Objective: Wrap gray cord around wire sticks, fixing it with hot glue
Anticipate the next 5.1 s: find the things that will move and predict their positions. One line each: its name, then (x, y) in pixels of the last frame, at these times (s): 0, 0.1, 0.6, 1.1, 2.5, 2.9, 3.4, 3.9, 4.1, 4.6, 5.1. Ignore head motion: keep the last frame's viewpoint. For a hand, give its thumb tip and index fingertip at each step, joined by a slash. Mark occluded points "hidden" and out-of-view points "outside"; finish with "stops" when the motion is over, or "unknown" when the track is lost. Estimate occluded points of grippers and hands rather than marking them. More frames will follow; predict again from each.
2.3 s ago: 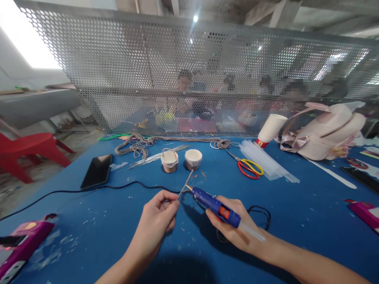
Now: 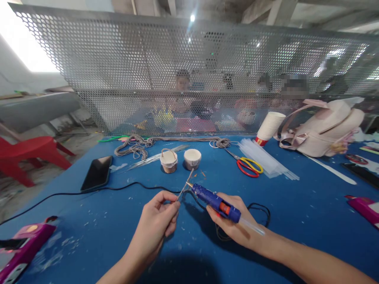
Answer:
blue hot glue gun: (216, 203) (215, 205) (225, 184) (223, 174) hidden (221, 190) stops
cord-wrapped wire stick: (179, 197) (179, 197) (175, 192) (179, 196) (181, 200) (177, 197) (180, 203) (174, 196) (173, 196) (179, 206) (171, 194)
length of gray cord: (221, 235) (221, 235) (221, 235) (221, 235) (229, 216) (229, 224) (227, 217) (226, 218) (226, 219) (226, 220) (223, 216)
left hand: (182, 199)/(177, 201) (182, 199)/(176, 201) (179, 194)/(175, 196) (182, 199)/(177, 202) (180, 203)/(178, 207) (177, 200)/(175, 206) (176, 207)/(179, 212) (173, 199)/(172, 204) (172, 200)/(173, 206) (175, 209)/(182, 214) (169, 198)/(168, 205)
right hand: (209, 209)/(219, 217) (208, 212)/(217, 219) (228, 192)/(226, 187) (221, 181)/(212, 176) (194, 196)/(192, 199) (192, 194)/(193, 198) (189, 189)/(192, 192) (187, 198)/(184, 200) (186, 194)/(184, 199) (189, 193)/(192, 197) (180, 190)/(182, 197)

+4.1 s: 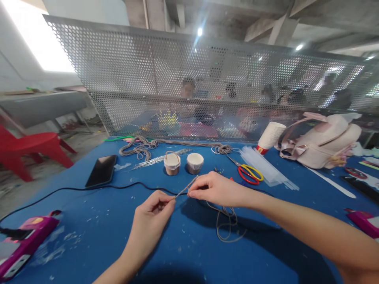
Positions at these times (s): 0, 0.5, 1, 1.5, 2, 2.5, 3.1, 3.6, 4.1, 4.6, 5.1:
cord-wrapped wire stick: (177, 196) (183, 207) (175, 194) (176, 201) (174, 196) (173, 198) (170, 194) (173, 199) (170, 196) (172, 198) (172, 198)
left hand: (176, 200)/(176, 206) (179, 210)/(185, 214) (173, 198)/(172, 205) (172, 205)/(177, 209) (171, 200)/(170, 207) (169, 202)/(174, 207) (166, 198)/(169, 203) (168, 204)/(176, 205) (165, 200)/(169, 205) (167, 202)/(174, 204) (167, 202)/(172, 207)
right hand: (190, 195)/(187, 200) (193, 195)/(195, 199) (184, 191)/(185, 198) (188, 192)/(190, 197) (184, 195)/(186, 201) (184, 194)/(188, 201) (180, 193)/(183, 200) (183, 192)/(185, 198) (180, 197)/(181, 202) (181, 194)/(181, 201) (180, 198)/(183, 202)

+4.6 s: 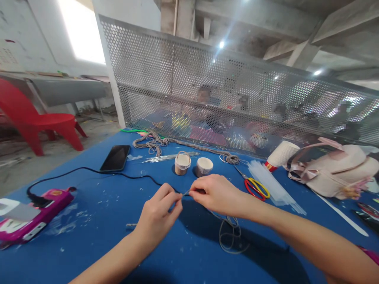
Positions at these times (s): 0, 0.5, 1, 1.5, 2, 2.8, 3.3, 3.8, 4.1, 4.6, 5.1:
cord-wrapped wire stick: (184, 195) (185, 195) (182, 192) (189, 203) (178, 187) (182, 193) (182, 194) (183, 194) (179, 188) (187, 201) (178, 187)
left hand: (179, 198)/(184, 201) (180, 197)/(184, 203) (178, 196)/(182, 201) (182, 205)/(190, 208) (175, 192)/(178, 198) (178, 195)/(181, 201) (178, 197)/(184, 201) (179, 196)/(183, 201) (176, 192)/(178, 198) (181, 203)/(188, 207) (175, 193)/(177, 199)
right hand: (193, 193)/(191, 199) (192, 196)/(194, 201) (191, 195)/(190, 203) (193, 198)/(196, 202) (182, 191)/(183, 199) (187, 193)/(188, 198) (188, 192)/(189, 198) (187, 192)/(189, 197) (185, 193)/(185, 201) (191, 195)/(192, 200) (183, 193)/(183, 199)

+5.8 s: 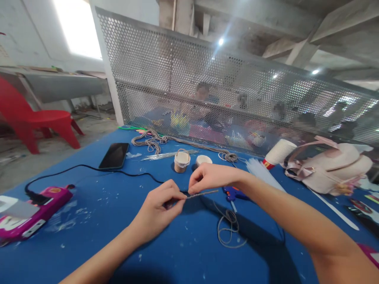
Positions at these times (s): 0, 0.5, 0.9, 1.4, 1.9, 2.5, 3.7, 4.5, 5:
cord-wrapped wire stick: (187, 198) (175, 182) (178, 182) (191, 195) (192, 206) (190, 212) (184, 186) (187, 193) (190, 176)
length of gray cord: (229, 226) (229, 233) (229, 231) (229, 233) (229, 233) (229, 233) (227, 234) (229, 221) (229, 221)
left hand: (182, 199)/(188, 204) (178, 184)/(175, 186) (181, 186)/(177, 189) (194, 193)/(191, 197) (200, 184)/(198, 189) (196, 186)/(197, 185) (187, 186)/(184, 192) (190, 194)/(189, 200) (197, 173)/(199, 173)
right hand: (190, 194)/(192, 198) (181, 200)/(181, 207) (188, 192)/(184, 190) (195, 174)/(193, 183) (194, 176)/(193, 180) (198, 172)/(199, 176) (191, 187)/(188, 191) (203, 178)/(196, 173) (201, 170)/(199, 175)

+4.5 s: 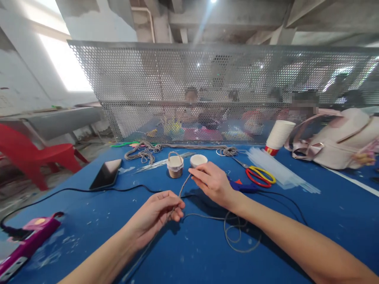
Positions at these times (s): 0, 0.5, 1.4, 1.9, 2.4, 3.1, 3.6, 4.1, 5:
blue hot glue gun: (240, 187) (240, 187) (240, 187) (240, 187) (240, 187) (236, 182) (221, 216) stops
cord-wrapped wire stick: (179, 197) (182, 179) (181, 182) (192, 197) (196, 197) (185, 195) (184, 196) (186, 199) (186, 199)
left hand: (182, 198)/(181, 205) (187, 173)/(188, 173) (190, 176)/(189, 177) (195, 202)/(194, 198) (200, 203)/(196, 203) (188, 204)/(186, 201) (187, 202)/(184, 204) (188, 203)/(184, 206) (188, 204)/(183, 208)
right hand: (195, 178)/(187, 174) (194, 170)/(194, 176) (198, 173)/(190, 167) (215, 190)/(208, 191) (224, 192)/(216, 186) (246, 187)/(237, 178) (216, 225)/(215, 229) (211, 219)/(221, 229) (212, 221)/(224, 233)

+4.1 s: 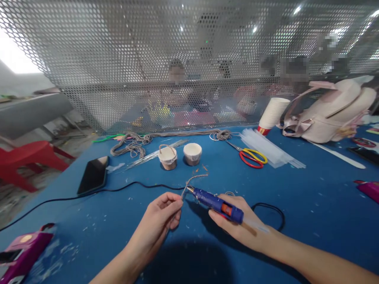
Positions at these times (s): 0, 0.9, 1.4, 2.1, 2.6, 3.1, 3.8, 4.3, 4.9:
blue hot glue gun: (218, 205) (219, 206) (218, 210) (220, 207) (219, 210) (217, 214) (219, 210) (218, 214) (219, 211)
right hand: (210, 212)/(220, 220) (210, 214)/(222, 223) (211, 217)/(221, 222) (212, 216)/(222, 223) (212, 218)/(220, 224) (212, 222)/(220, 225) (211, 218)/(221, 224) (212, 221)/(219, 225) (211, 217)/(221, 225)

